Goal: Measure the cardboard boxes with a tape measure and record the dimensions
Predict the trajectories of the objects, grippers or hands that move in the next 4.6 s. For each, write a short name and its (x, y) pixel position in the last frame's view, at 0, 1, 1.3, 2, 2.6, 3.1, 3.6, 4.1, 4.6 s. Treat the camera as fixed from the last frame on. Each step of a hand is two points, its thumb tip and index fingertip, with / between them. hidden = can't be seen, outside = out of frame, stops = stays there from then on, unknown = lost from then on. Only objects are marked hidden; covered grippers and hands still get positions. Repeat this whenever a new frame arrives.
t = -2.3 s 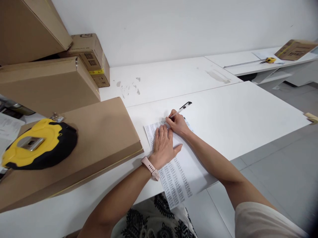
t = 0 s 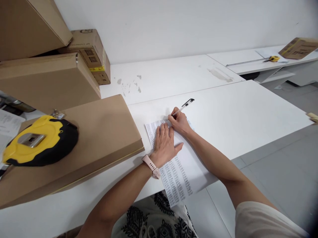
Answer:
yellow and black tape measure: (41, 140) (41, 140) (41, 140) (41, 140) (41, 140) (41, 140) (41, 140) (49, 141) outside
black and clear pen: (181, 108) (181, 109) (181, 108) (181, 109) (181, 108) (182, 109) (174, 123) (170, 139) (170, 139)
right hand: (170, 117)/(173, 118) (170, 117)/(174, 117) (171, 117)/(174, 118) (170, 117)/(174, 117) (171, 117)/(174, 117) (171, 116)/(175, 117) (171, 116)/(164, 113) (171, 113)/(165, 106) unknown

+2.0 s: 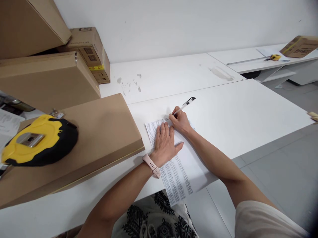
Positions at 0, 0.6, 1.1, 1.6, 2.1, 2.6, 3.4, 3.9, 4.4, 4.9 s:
yellow and black tape measure: (40, 140) (40, 140) (40, 140) (40, 140) (48, 141) outside outside outside outside outside
black and clear pen: (182, 108) (182, 107) (183, 108) (174, 122) (170, 138) stops
left hand: (183, 142)/(171, 126) (182, 142)/(171, 126) (183, 142)/(171, 126) (180, 140)/(180, 134) (71, 144)/(6, 129) unknown
right hand: (171, 116)/(174, 117) (171, 116)/(175, 116) (171, 115)/(175, 116) (172, 115)/(164, 113) (171, 113)/(165, 106) unknown

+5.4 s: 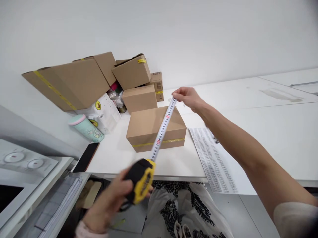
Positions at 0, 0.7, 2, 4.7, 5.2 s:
yellow and black tape measure: (140, 180) (179, 167) hidden hidden hidden
left hand: (132, 179)/(143, 163) (174, 162)/(187, 159) unknown
right hand: (170, 96)/(173, 98) (162, 106)/(166, 108) (187, 117)/(185, 119) (175, 81)/(182, 87) (212, 117)/(207, 109)

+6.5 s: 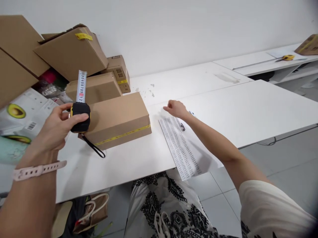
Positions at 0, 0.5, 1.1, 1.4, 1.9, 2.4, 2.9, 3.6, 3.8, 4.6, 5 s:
yellow and black tape measure: (93, 130) (105, 111) (100, 113) stops
black and clear pen: (180, 124) (178, 115) (190, 112) (189, 108) stops
right hand: (159, 109)/(165, 110) (178, 112)/(176, 110) (179, 107)/(179, 110) (177, 111)/(179, 112) (179, 113)/(182, 114) stops

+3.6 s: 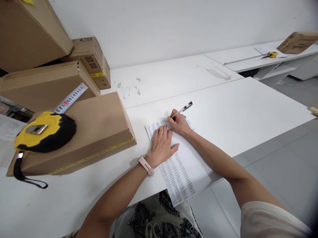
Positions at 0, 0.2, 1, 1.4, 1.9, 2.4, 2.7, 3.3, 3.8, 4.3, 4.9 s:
black and clear pen: (179, 111) (179, 111) (180, 111) (180, 110) (180, 111) (181, 111) (181, 111) (181, 110) (181, 110) (176, 123) (168, 125)
left hand: (178, 143)/(170, 130) (178, 143)/(170, 130) (178, 143)/(171, 130) (178, 143)/(170, 130) (178, 143)/(170, 130) (178, 143)/(170, 130) (178, 143)/(170, 130) (178, 143)/(170, 130) (178, 143)/(170, 130) (173, 144)/(174, 134) (69, 144)/(29, 127)
right hand: (169, 119)/(172, 119) (169, 119)/(172, 120) (170, 119)/(173, 119) (170, 119)/(173, 119) (170, 118)/(173, 119) (170, 118)/(173, 119) (170, 118)/(173, 119) (171, 118)/(174, 119) (171, 118)/(174, 118) (176, 118)/(167, 116) (173, 116)/(168, 110)

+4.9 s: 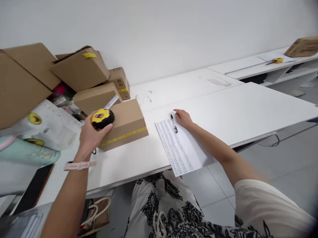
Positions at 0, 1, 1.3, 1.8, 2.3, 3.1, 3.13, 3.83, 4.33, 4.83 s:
yellow and black tape measure: (102, 119) (81, 125) (95, 118) (95, 117) (75, 121) (65, 129) (64, 129) (100, 174) (115, 170) (119, 166)
left hand: (112, 125)/(95, 115) (72, 118)/(81, 120) (87, 110)/(96, 114) (90, 109)/(97, 112) (69, 113)/(74, 117) (56, 122)/(64, 125) (55, 122)/(63, 125) (88, 173)/(93, 166) (106, 170)/(120, 161) (111, 162)/(124, 153)
right hand: (177, 115)/(174, 111) (136, 103)/(136, 105) (140, 101)/(138, 103) (125, 94)/(127, 104) (124, 102)/(127, 106) (125, 102)/(127, 106) (125, 101)/(127, 105) (117, 89)/(116, 90) (116, 101)/(116, 105) (120, 104)/(121, 105)

